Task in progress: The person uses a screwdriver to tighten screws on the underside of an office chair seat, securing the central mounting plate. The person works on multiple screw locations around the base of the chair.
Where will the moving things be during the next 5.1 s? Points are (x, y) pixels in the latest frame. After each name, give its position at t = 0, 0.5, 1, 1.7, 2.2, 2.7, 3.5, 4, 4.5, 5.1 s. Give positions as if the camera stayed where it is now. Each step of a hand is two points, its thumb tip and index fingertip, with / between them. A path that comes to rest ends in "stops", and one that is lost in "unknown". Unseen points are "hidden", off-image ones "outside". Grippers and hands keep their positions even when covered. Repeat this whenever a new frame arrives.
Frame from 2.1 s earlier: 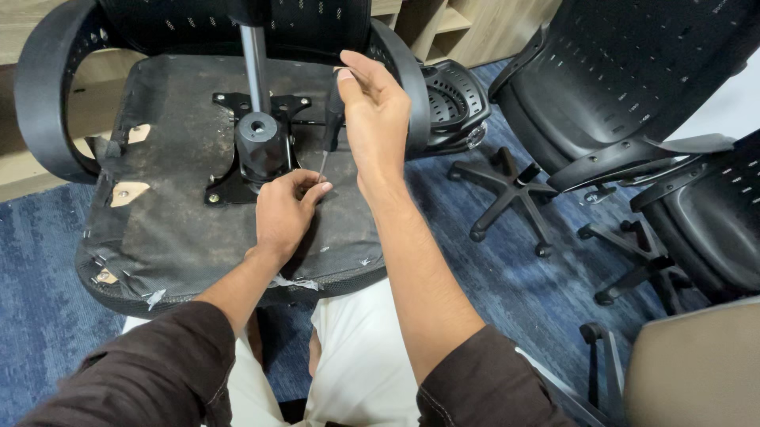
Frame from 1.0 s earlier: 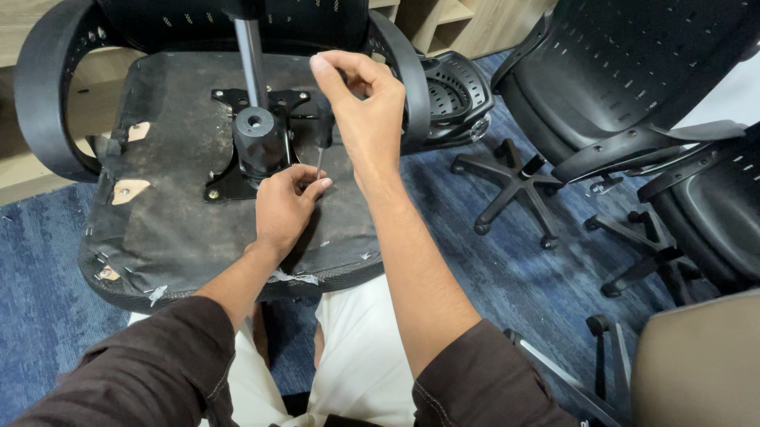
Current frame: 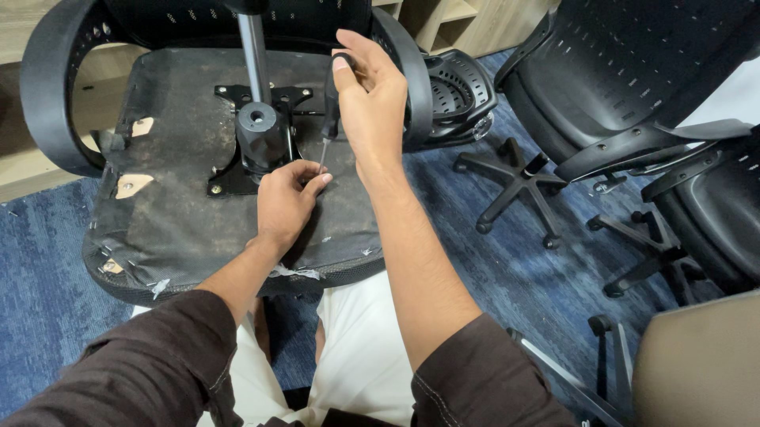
right hand: (339, 59)/(337, 36) (322, 53)/(312, 42) (308, 76)/(318, 49) (322, 58)/(314, 38) (320, 56)/(323, 47) (322, 63)/(323, 55) (326, 56)/(316, 39) (331, 52)/(317, 31) (298, 78)/(318, 46) (312, 96)/(304, 67)

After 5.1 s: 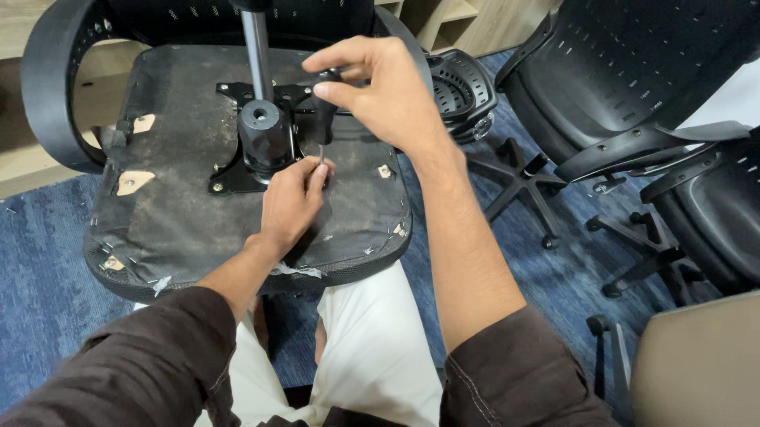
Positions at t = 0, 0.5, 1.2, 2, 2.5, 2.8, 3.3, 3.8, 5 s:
black-handled screwdriver: (324, 121) (330, 129) (342, 122) (345, 122) (344, 121) (337, 122) (339, 121) (335, 121) (323, 125)
right hand: (320, 93)/(312, 64) (325, 116)/(295, 92) (343, 78)/(367, 95) (346, 91)/(355, 84) (344, 86)/(367, 92) (337, 101)/(323, 83) (334, 87)/(351, 86) (333, 94)/(341, 70) (301, 25)/(321, 82)

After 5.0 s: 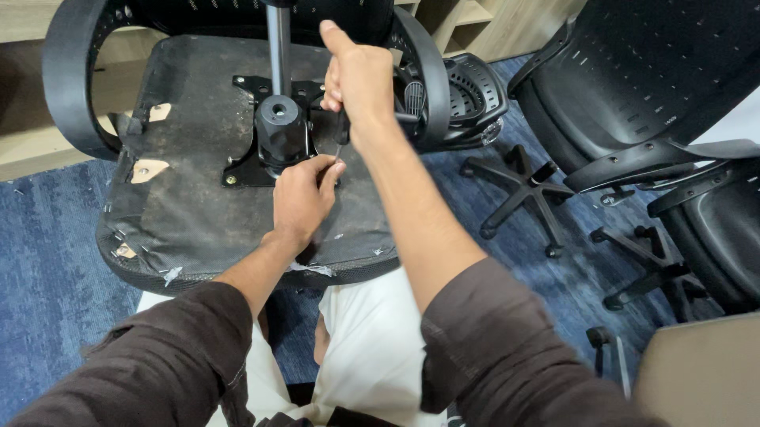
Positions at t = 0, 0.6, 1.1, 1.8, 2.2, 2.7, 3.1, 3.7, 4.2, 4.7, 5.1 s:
black-handled screwdriver: (343, 125) (343, 120) (347, 124) (328, 121) (231, 134) (217, 125) (206, 115) (196, 111) (202, 124) (139, 134) (70, 190)
left hand: (341, 165)/(338, 163) (341, 166)/(338, 165) (343, 166)/(338, 164) (325, 165)/(321, 157) (244, 176)/(240, 165) (224, 173)/(227, 164) (222, 170)/(222, 162) (227, 166)/(226, 164) (224, 169)/(226, 164) (180, 175)/(182, 164) (110, 238)/(116, 225)
right hand: (330, 24)/(346, 82) (308, 37)/(333, 96) (347, 16)/(351, 74) (343, 18)/(328, 96) (202, 21)/(217, 104) (189, 4)/(202, 79) (124, 16)/(189, 75) outside/(138, 63) (138, 4)/(163, 70) (94, 0)/(115, 95) outside

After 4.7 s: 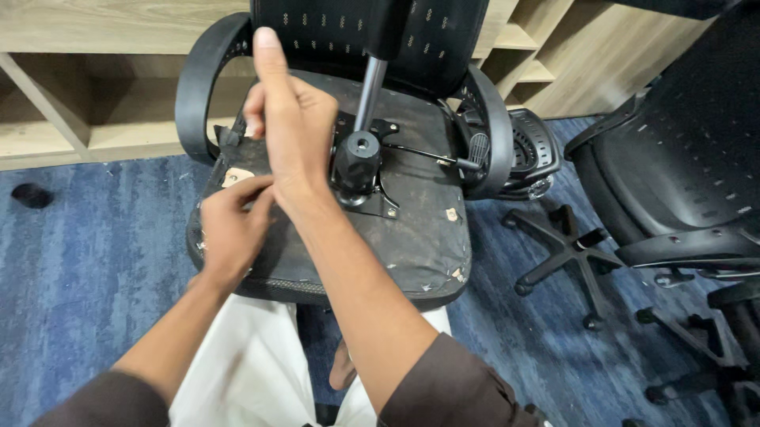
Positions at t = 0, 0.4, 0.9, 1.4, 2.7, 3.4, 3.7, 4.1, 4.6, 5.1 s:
black-handled screwdriver: (268, 154) (191, 189) (184, 184) (184, 184) (191, 192) (183, 190) (182, 184) (171, 192) (183, 191) (187, 190)
left hand: (274, 188)/(276, 178) (203, 233)/(208, 222) (200, 237)/(202, 224) (198, 236)/(198, 222) (197, 236)/(206, 223) (196, 236)/(195, 224) (198, 236)/(199, 224) stops
right hand: (269, 49)/(256, 120) (148, 75)/(156, 146) (136, 74)/(148, 145) (134, 71)/(149, 144) (142, 80)/(157, 156) (119, 108)/(144, 116) (126, 135)/(139, 103) (130, 157)/(108, 116) (132, 136)/(140, 118) (139, 150)/(147, 131)

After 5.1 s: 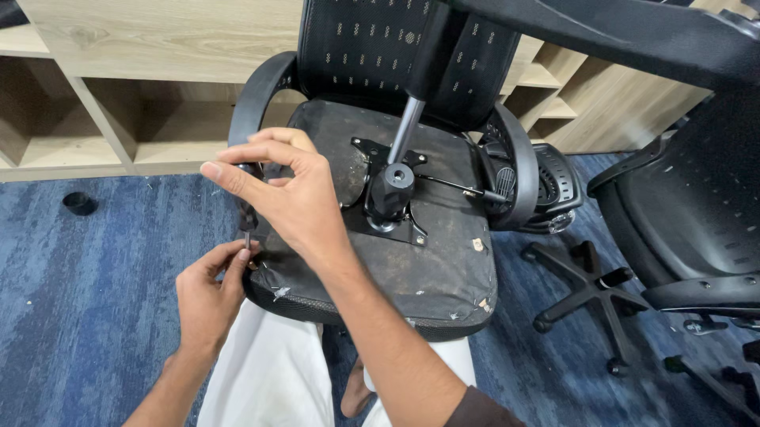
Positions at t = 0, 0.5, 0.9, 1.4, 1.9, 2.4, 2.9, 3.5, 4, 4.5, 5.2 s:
left hand: (246, 252)/(250, 243) (250, 244)/(258, 237) (249, 249)/(256, 242) (251, 252)/(258, 247) (253, 254)/(260, 247) (252, 256)/(257, 247) (250, 255)/(256, 248) (254, 256)/(257, 249) (255, 259)/(258, 249) (255, 250)/(249, 233) (261, 232)/(239, 211)
right hand: (221, 179)/(227, 162) (255, 164)/(239, 137) (218, 173)/(221, 152) (228, 174)/(228, 154) (237, 171)/(238, 149) (236, 164)/(222, 142) (248, 162)/(231, 148) (242, 179)/(242, 158) (245, 171)/(241, 146) (248, 172)/(237, 143) (225, 178)/(219, 153)

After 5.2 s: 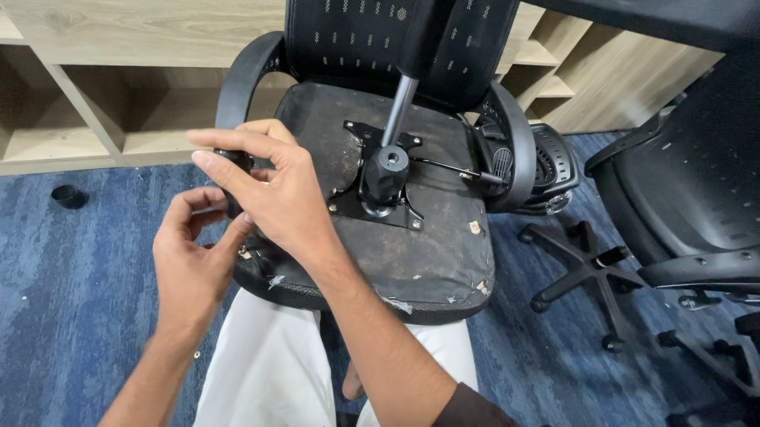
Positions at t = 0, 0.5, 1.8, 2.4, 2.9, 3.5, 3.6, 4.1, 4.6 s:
left hand: (249, 218)/(225, 197) (238, 211)/(234, 191) (250, 206)/(226, 188) (242, 204)/(227, 188) (246, 200)/(229, 187) (242, 204)/(231, 184) (249, 201)/(229, 182) (251, 207)/(236, 183) (241, 203)/(227, 188)
right hand: (205, 161)/(198, 135) (213, 158)/(205, 121) (209, 167)/(203, 134) (219, 159)/(202, 128) (205, 172)/(195, 134) (225, 159)/(207, 120) (216, 165)/(207, 125) (216, 160)/(208, 122) (230, 142)/(220, 113)

